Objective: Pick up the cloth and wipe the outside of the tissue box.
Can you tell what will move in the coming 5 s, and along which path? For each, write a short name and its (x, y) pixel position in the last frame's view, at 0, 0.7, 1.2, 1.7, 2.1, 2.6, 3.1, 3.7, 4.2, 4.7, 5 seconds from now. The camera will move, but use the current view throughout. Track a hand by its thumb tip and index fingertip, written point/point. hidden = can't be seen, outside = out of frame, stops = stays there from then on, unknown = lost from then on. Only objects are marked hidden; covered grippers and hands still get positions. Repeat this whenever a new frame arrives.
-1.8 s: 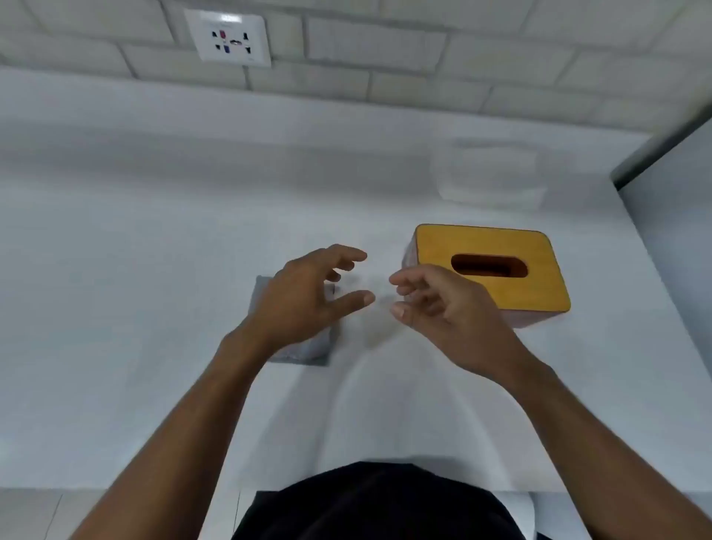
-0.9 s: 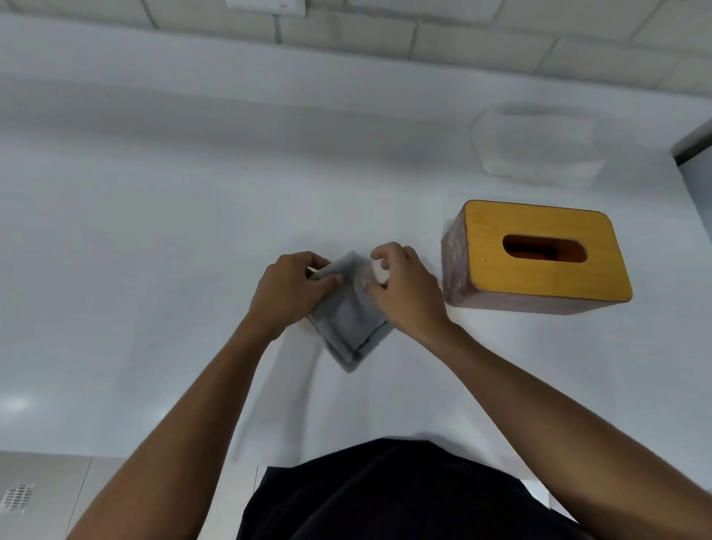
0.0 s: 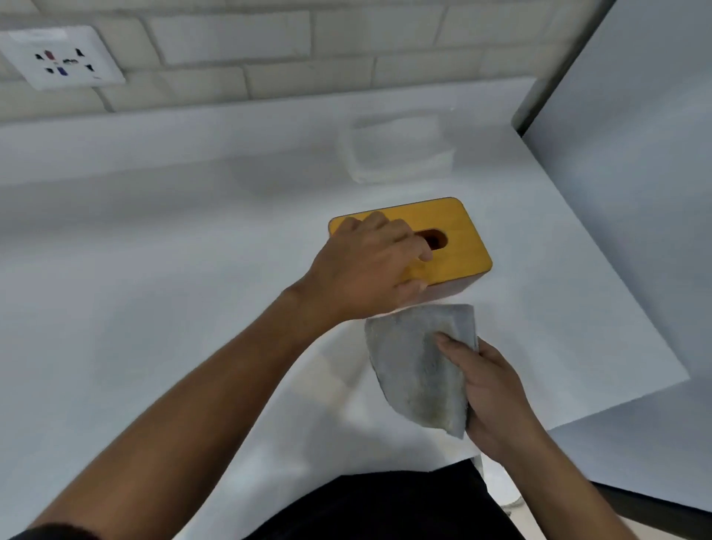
gray cloth: (423, 365) (495, 342) (491, 324) (527, 272) (570, 208) (537, 181) (476, 190) (433, 178) (428, 161) (431, 164) (456, 168)
brown tissue box with yellow lid: (421, 247) (389, 256) (417, 222) (388, 242) (408, 256) (413, 255) (406, 262) (411, 265) (415, 261) stops
left hand: (421, 283)/(419, 257) (482, 278)/(482, 198) (444, 242)/(415, 135) (387, 284)/(333, 164) (409, 260)/(348, 165) (434, 297)/(391, 161) (433, 296)/(374, 166) (441, 273)/(382, 164) (442, 279)/(382, 160) (449, 268)/(401, 143) (443, 285)/(392, 158)
right hand: (437, 335)/(427, 331) (484, 324)/(470, 319) (476, 302)/(469, 304) (548, 239)/(506, 235) (596, 194)/(564, 187) (531, 177)/(497, 161) (463, 211)/(434, 180) (423, 201)/(393, 175) (420, 177)/(395, 185) (423, 179)/(394, 181) (447, 188)/(415, 179)

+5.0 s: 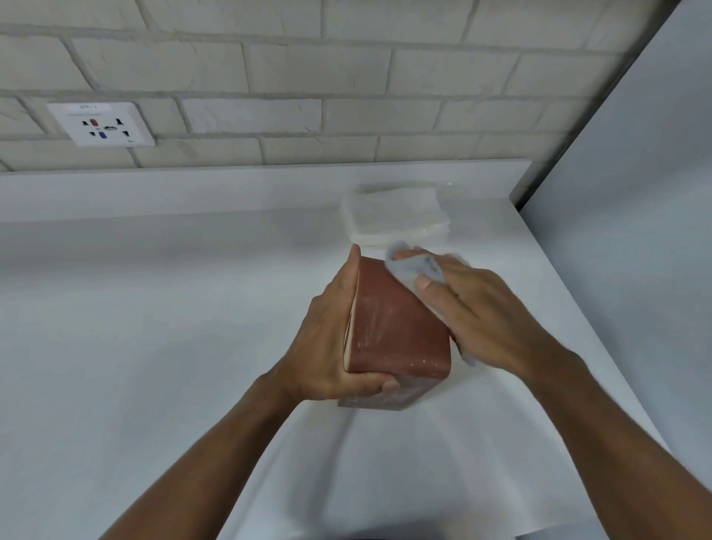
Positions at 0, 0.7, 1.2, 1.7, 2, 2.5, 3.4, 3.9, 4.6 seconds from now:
gray cloth: (414, 269) (426, 295) (417, 295) (411, 268) (416, 259) (418, 265) (402, 278) (414, 261) (433, 253)
brown tissue box with yellow lid: (395, 332) (397, 335) (394, 337) (385, 315) (385, 314) (387, 313) (382, 321) (391, 313) (394, 312)
left hand: (409, 370)/(372, 241) (408, 364)/(371, 244) (406, 365)/(361, 250) (385, 294)/(348, 236) (387, 302)/(349, 231) (388, 348)/(370, 222) (388, 338)/(366, 225) (392, 339)/(358, 208) (395, 337)/(358, 204)
right hand: (419, 275)/(393, 261) (435, 305)/(411, 283) (418, 304)/(399, 267) (409, 277)/(391, 245) (407, 267)/(397, 232) (417, 274)/(401, 239) (397, 312)/(374, 276) (418, 266)/(396, 241) (433, 257)/(411, 247)

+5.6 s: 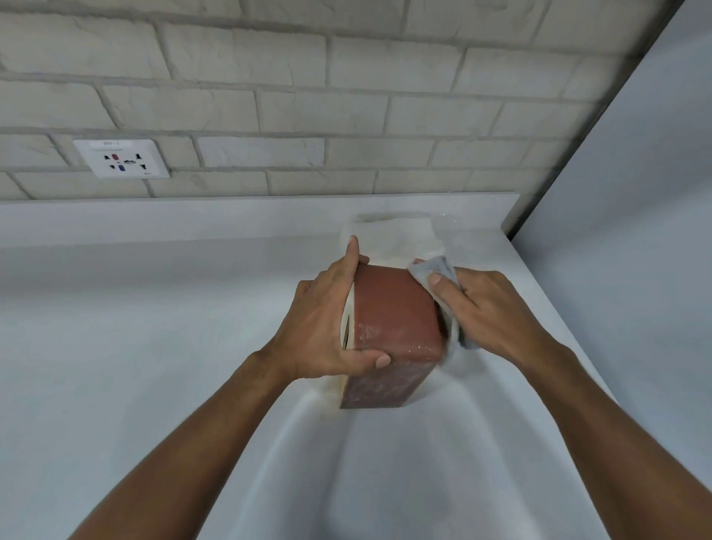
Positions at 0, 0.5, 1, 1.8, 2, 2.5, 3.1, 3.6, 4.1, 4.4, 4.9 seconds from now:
gray cloth: (441, 276) (420, 291) (435, 287) (444, 291) (454, 308) (435, 278) (442, 334) (421, 325) (397, 317) (398, 307) (394, 318)
left hand: (392, 353)/(355, 235) (395, 351)/(356, 235) (393, 351)/(361, 236) (398, 351)/(360, 237) (398, 348)/(361, 237) (400, 347)/(362, 237) (401, 349)/(362, 239) (397, 352)/(364, 240) (383, 367)/(365, 242) stops
right hand: (436, 272)/(454, 307) (417, 296)/(400, 273) (436, 289)/(422, 283) (436, 270)/(446, 306) (452, 287)/(441, 298) (434, 278)/(417, 285) (450, 342)/(428, 315) (426, 355)/(405, 316) (398, 364)/(372, 327) (383, 352)/(361, 316) (380, 369)/(352, 335)

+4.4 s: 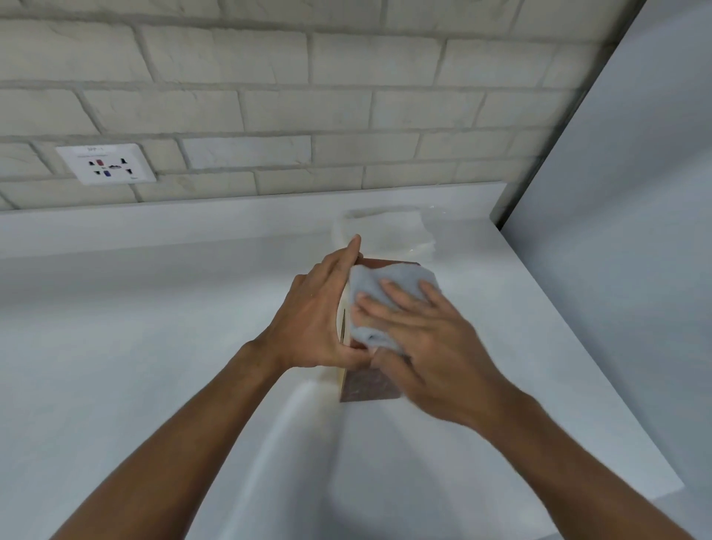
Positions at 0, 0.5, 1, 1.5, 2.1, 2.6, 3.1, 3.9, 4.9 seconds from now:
gray cloth: (389, 298) (386, 309) (381, 295) (441, 320) (417, 315) (409, 293) (500, 308) (425, 264) (449, 326)
brown tissue box with yellow lid: (382, 331) (380, 332) (379, 335) (386, 327) (382, 329) (384, 329) (380, 330) (398, 331) (382, 317)
left hand: (385, 358)/(355, 234) (384, 357)/(354, 236) (385, 356)/(348, 231) (389, 356)/(350, 232) (388, 357)/(354, 233) (388, 357)/(359, 238) (383, 296)/(355, 221) (421, 355)/(362, 216) (396, 353)/(339, 223)
right hand: (377, 343)/(354, 309) (375, 359)/(346, 327) (376, 324)/(353, 299) (447, 330)/(427, 295) (424, 341)/(405, 301) (415, 311)/(398, 278) (531, 283)/(506, 277) (424, 261)/(408, 252) (449, 333)/(432, 338)

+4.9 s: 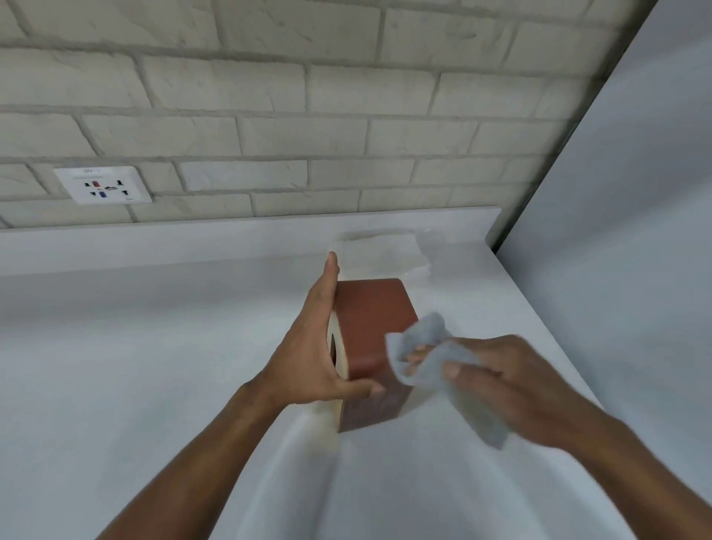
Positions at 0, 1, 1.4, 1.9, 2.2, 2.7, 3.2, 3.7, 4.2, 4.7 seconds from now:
gray cloth: (439, 362) (410, 351) (404, 358) (412, 340) (375, 334) (375, 318) (365, 324) (376, 321) (353, 318) (361, 326)
brown tissue box with yellow lid: (373, 349) (363, 381) (360, 391) (361, 390) (361, 392) stops
left hand: (386, 386)/(331, 252) (358, 307)/(340, 267) (342, 316)/(328, 284) (322, 319)/(322, 295) (321, 324)/(327, 299) (320, 323)/(328, 299) (319, 323)/(328, 298) (338, 349)/(330, 302) (333, 350)/(323, 297) (333, 349)/(322, 298)
right hand: (438, 372)/(423, 372) (409, 339)/(387, 330) (407, 348)/(383, 356) (426, 317)/(408, 323) (372, 350)/(367, 315) (371, 321)/(363, 300) (355, 356)/(340, 326) (374, 330)/(370, 299) (343, 337)/(329, 314) (357, 357)/(338, 329)

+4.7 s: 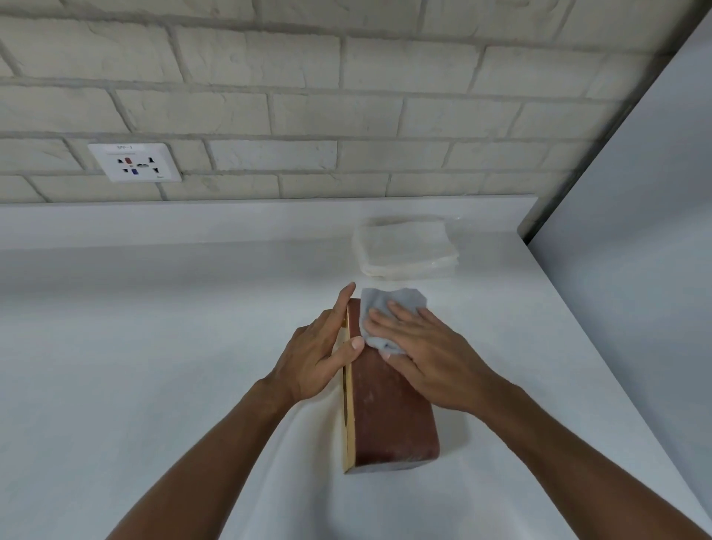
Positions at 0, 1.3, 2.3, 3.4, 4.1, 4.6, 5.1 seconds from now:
gray cloth: (389, 314) (392, 337) (392, 307) (397, 332) (405, 337) (414, 360) (391, 353)
left hand: (361, 336)/(350, 283) (350, 318)/(357, 285) (349, 321)/(355, 284) (350, 321)/(354, 283) (354, 312)/(363, 294) stops
right hand: (385, 345)/(366, 316) (390, 369)/(370, 338) (389, 317)/(381, 296) (392, 359)/(379, 329) (407, 358)/(397, 325) (418, 384)/(402, 353) (382, 390)/(367, 354)

